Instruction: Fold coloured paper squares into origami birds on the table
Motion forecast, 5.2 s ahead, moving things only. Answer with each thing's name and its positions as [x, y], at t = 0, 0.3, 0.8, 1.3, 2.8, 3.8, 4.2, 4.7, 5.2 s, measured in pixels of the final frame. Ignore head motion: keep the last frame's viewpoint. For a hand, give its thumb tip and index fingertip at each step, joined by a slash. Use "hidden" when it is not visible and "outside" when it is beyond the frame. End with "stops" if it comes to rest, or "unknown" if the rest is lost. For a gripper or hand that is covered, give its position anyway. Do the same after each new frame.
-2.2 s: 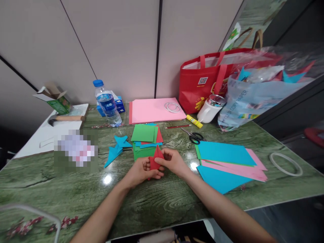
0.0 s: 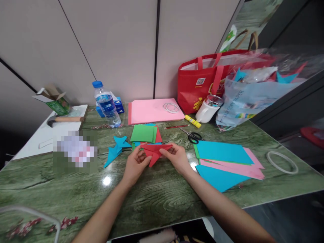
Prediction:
red origami paper bird: [155, 152] [156, 152] [155, 154] [149, 157] [155, 168] [152, 158] [154, 158] [149, 158] [152, 161]
left hand: [154, 156]/[148, 145] [153, 157]/[149, 155] [156, 162]/[157, 157] [147, 151]/[149, 153] [153, 159]/[151, 149] [151, 156]/[154, 151] [151, 159]/[153, 155] [149, 158]/[150, 155] [158, 165]/[157, 154]
right hand: [160, 151]/[162, 150] [162, 149]/[163, 146] [161, 149]/[163, 148] [158, 153]/[154, 153] [158, 156]/[157, 156] [156, 159]/[150, 148] [157, 161]/[150, 151] [152, 166]/[146, 155] [154, 158]/[157, 158]

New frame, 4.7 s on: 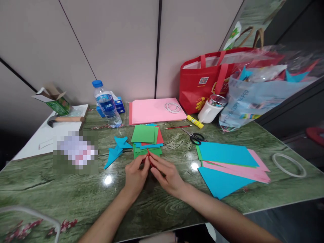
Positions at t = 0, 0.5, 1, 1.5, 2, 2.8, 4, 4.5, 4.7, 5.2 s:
red origami paper bird: [150, 159] [153, 163] [154, 153] [153, 158] [157, 161] [160, 165] [118, 144] [112, 146] [110, 147] [110, 147]
left hand: [150, 160]/[151, 157] [159, 167]/[159, 156] [154, 160]/[148, 144] [157, 161]/[153, 159] [161, 168]/[157, 170] [161, 168]/[156, 175] [129, 144]/[127, 148] [118, 146]/[129, 145] [123, 146]/[133, 144] [133, 149]/[140, 149]
right hand: [154, 168]/[147, 157] [156, 160]/[158, 160] [158, 157]/[160, 158] [154, 164]/[157, 159] [154, 164]/[158, 165] [156, 159]/[159, 162] unknown

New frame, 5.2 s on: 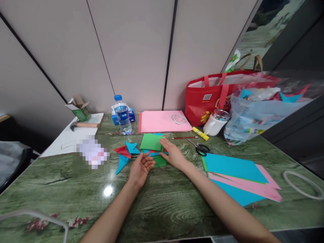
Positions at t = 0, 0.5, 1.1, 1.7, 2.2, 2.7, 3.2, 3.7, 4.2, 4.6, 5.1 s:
green paper square: [151, 142] [151, 142] [151, 142] [153, 141] [155, 148] [161, 163] stops
left hand: [142, 154]/[149, 154] [147, 154]/[153, 156] [148, 154]/[153, 155] [153, 155]/[154, 155] [161, 164]/[151, 147] [163, 163]/[158, 157] [160, 162]/[156, 157] stops
right hand: [161, 153]/[158, 143] [156, 154]/[154, 149] [157, 155]/[155, 150] [159, 150]/[160, 151] [168, 167]/[168, 166] [163, 171]/[162, 161] [164, 171]/[166, 168] [164, 171]/[166, 166] [164, 170]/[166, 168] stops

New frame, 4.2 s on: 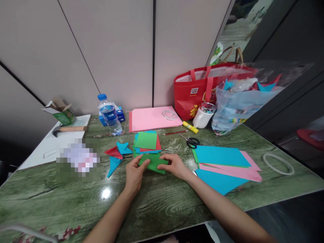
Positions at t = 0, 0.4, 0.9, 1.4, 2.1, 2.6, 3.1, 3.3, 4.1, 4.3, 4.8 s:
green paper square: [153, 162] [153, 163] [154, 163] [154, 163] [156, 167] [159, 167] [162, 169] [161, 159] [161, 159] [160, 159] [155, 156]
left hand: [151, 160]/[148, 155] [151, 160]/[148, 155] [150, 159]/[147, 155] [151, 160]/[148, 155] [155, 163]/[152, 160] [157, 164]/[155, 154] [159, 169]/[160, 162] [154, 163]/[155, 157] [155, 164]/[154, 156] [158, 168]/[154, 157] [153, 165]/[149, 152]
right hand: [157, 168]/[158, 165] [157, 167]/[158, 165] [157, 165]/[158, 165] [157, 165]/[158, 163] [157, 163]/[159, 167] [158, 163]/[159, 167] [161, 163]/[163, 164] [158, 166]/[163, 145] [156, 168]/[160, 160] [157, 167]/[161, 160] [177, 147]/[180, 143]

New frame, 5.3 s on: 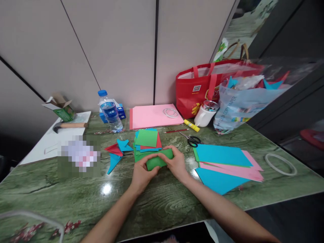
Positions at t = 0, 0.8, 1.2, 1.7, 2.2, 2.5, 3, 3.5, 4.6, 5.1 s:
green paper square: [158, 160] [152, 153] [156, 157] [159, 163] [154, 150] [155, 150] [159, 152] [161, 152] [160, 154] [161, 157]
left hand: [161, 167]/[159, 155] [144, 150]/[152, 148] [145, 154]/[150, 148] [156, 163]/[157, 153] [149, 154]/[150, 158] [151, 155]/[152, 155] [156, 159]/[156, 152] [155, 158]/[156, 155] [155, 158]/[152, 160] [157, 160]/[155, 158]
right hand: [159, 154]/[163, 152] [164, 156]/[163, 156] [161, 164]/[159, 154] [164, 152]/[162, 152] [155, 175]/[154, 166] [156, 164]/[156, 165] [157, 160]/[159, 154] [157, 160]/[160, 150] [158, 158]/[167, 144] [158, 158]/[168, 140]

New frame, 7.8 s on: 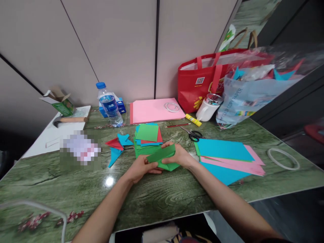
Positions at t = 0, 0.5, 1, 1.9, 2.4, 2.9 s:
green paper square: [163, 157] [154, 144] [156, 146] [156, 145] [161, 165] [157, 169]
left hand: [161, 165]/[163, 162] [156, 154]/[156, 157] [157, 156]/[157, 160] [156, 156]/[156, 158] [157, 156]/[156, 160] [155, 154]/[153, 162]
right hand: [163, 162]/[163, 148] [159, 154]/[170, 134] [155, 157]/[164, 142] [173, 140]/[177, 132] [163, 153]/[158, 146] [161, 157]/[153, 151]

